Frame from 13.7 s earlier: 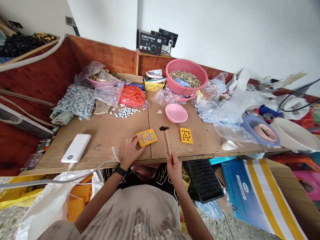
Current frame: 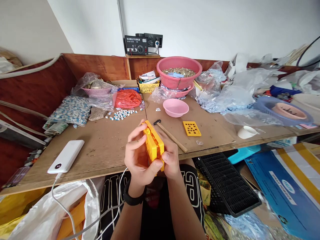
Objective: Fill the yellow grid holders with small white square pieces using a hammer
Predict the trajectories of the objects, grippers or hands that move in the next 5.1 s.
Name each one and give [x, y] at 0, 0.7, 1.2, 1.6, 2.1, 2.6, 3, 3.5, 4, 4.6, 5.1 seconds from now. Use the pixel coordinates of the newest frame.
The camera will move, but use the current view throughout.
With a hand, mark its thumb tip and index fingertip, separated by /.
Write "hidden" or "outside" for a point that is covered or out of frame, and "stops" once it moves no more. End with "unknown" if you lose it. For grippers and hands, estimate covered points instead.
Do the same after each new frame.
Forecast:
yellow grid holder: [151, 145] [152, 144] [144, 135] [154, 138] [155, 146] [156, 146] [174, 136] [163, 141] [167, 146] [170, 140] [170, 145]
yellow backing plate: [157, 142] [158, 143] [150, 140] [155, 148] [156, 155] [156, 154] [172, 145] [163, 144] [166, 150] [172, 150] [177, 143]
left hand: [165, 163]/[146, 139] [166, 157]/[148, 138] [143, 141]/[140, 136] [149, 142]/[149, 139] [148, 149]/[151, 146] [145, 147]/[149, 143] [162, 146]/[160, 137] [159, 144]/[159, 141] [166, 151]/[163, 146] [169, 153]/[171, 147] [175, 162]/[170, 135]
right hand: [162, 152]/[146, 130] [161, 149]/[148, 130] [140, 156]/[156, 126] [162, 139]/[159, 136] [166, 148]/[163, 144] [169, 144]/[161, 141] [190, 140]/[183, 136] [160, 142]/[162, 142] [176, 150]/[167, 146] [165, 144]/[175, 118] [167, 148]/[170, 121]

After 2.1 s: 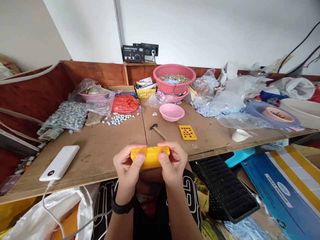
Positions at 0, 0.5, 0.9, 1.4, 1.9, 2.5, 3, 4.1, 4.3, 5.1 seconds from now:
yellow grid holder: [150, 151] [151, 150] [169, 141] [159, 145] [161, 150] [165, 144] [165, 149] [162, 147] [163, 143] [159, 140]
yellow backing plate: [150, 159] [152, 159] [167, 150] [159, 148] [161, 154] [167, 154] [171, 147] [167, 145] [169, 140] [154, 136]
left hand: [143, 153]/[147, 150] [140, 152]/[145, 148] [157, 150]/[156, 141] [154, 148]/[155, 146] [160, 155]/[158, 150] [164, 157]/[166, 151] [170, 166]/[165, 139] [166, 160]/[160, 138] [169, 157]/[163, 135] [152, 145]/[152, 140]
right hand: [160, 152]/[158, 148] [163, 148]/[157, 145] [184, 144]/[178, 140] [155, 147]/[158, 146] [169, 153]/[161, 150] [160, 148]/[170, 123] [161, 152]/[165, 126] [163, 147]/[160, 128] [165, 140]/[165, 123] [170, 136]/[170, 125]

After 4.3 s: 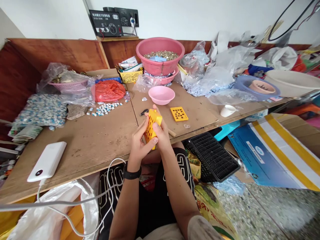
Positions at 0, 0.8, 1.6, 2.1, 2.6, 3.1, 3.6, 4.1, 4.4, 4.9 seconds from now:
yellow grid holder: [152, 127] [146, 125] [138, 132] [138, 133] [139, 135] [146, 130] [143, 132] [142, 129] [138, 132] [130, 132]
yellow backing plate: [158, 123] [141, 121] [136, 129] [136, 130] [138, 132] [146, 125] [143, 127] [141, 123] hidden hidden
left hand: [159, 140]/[152, 119] [139, 131]/[139, 125] [143, 131]/[142, 129] [147, 134]/[144, 129] [143, 134]/[142, 131] [142, 134]/[140, 128] [141, 135]/[140, 125] [135, 131]/[138, 129] [126, 129]/[129, 129] [121, 138]/[125, 132]
right hand: [153, 123]/[152, 106] [157, 119]/[158, 108] [141, 129]/[135, 128] [144, 127]/[141, 128] [138, 134]/[134, 130] [147, 131]/[149, 122] [151, 129]/[152, 124] [145, 129]/[147, 110] [173, 120]/[170, 109] [149, 125]/[146, 124]

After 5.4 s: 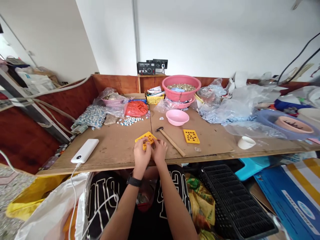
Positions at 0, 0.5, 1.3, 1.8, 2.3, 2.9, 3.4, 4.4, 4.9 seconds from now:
small wooden-handled hammer: [171, 141] [171, 141] [171, 141] [171, 141] [171, 141] [171, 141] [171, 141] [157, 138] [166, 139]
left hand: [147, 142]/[148, 139] [125, 125]/[125, 125] [133, 125]/[132, 126] [132, 128]/[132, 128] [131, 126]/[132, 127] [142, 134]/[143, 135] [144, 137]/[144, 140] [136, 131]/[138, 131] [128, 123]/[129, 123]
right hand: [150, 144]/[153, 140] [148, 144]/[154, 143] [148, 144]/[154, 143] [149, 144]/[154, 143] [149, 144]/[154, 143] [151, 144]/[155, 143] [151, 145]/[154, 143] [162, 144]/[162, 147] [167, 138]/[166, 143]

